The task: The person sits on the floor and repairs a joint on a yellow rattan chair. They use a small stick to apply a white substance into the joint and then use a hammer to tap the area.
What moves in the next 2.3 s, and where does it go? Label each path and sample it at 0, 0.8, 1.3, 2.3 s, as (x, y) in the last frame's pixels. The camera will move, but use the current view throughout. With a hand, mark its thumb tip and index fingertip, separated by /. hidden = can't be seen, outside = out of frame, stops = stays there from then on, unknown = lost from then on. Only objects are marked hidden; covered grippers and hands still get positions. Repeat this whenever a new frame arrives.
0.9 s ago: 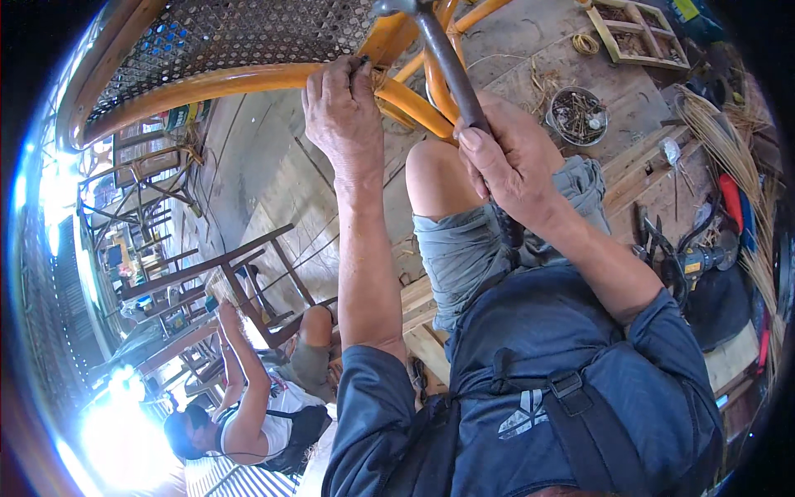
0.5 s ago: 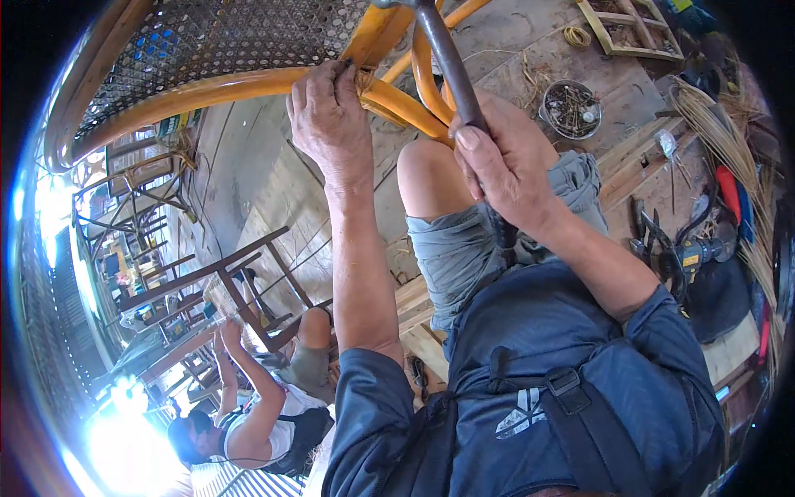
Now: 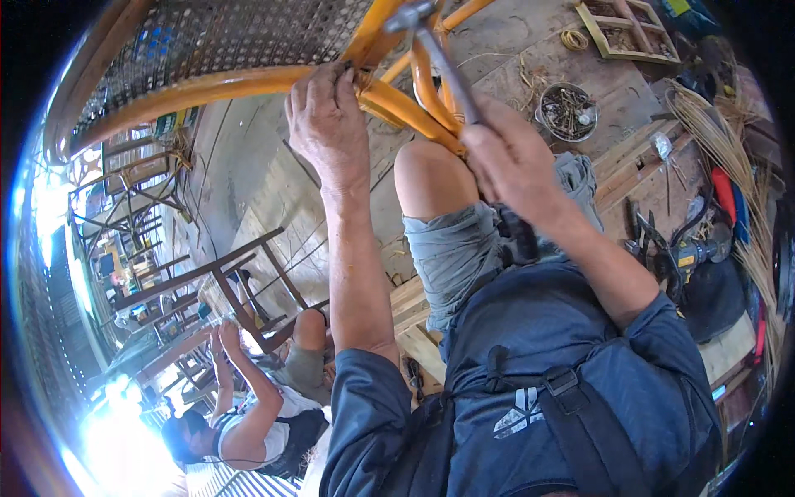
claw hammer with dark handle: (462, 97) (623, 243) stops
yellow rattan chair: (280, 52) (298, 46) (375, 4) (354, 72)
angle grinder: (696, 253) (696, 253) (718, 263) (694, 285)
left hand: (344, 77)/(332, 67) (423, 111)/(403, 109) (416, 111)/(394, 113) (483, 167)/(455, 152)
right hand: (470, 132)/(466, 136) (614, 267)/(621, 255) (682, 257)/(690, 257) (686, 291)/(708, 287)

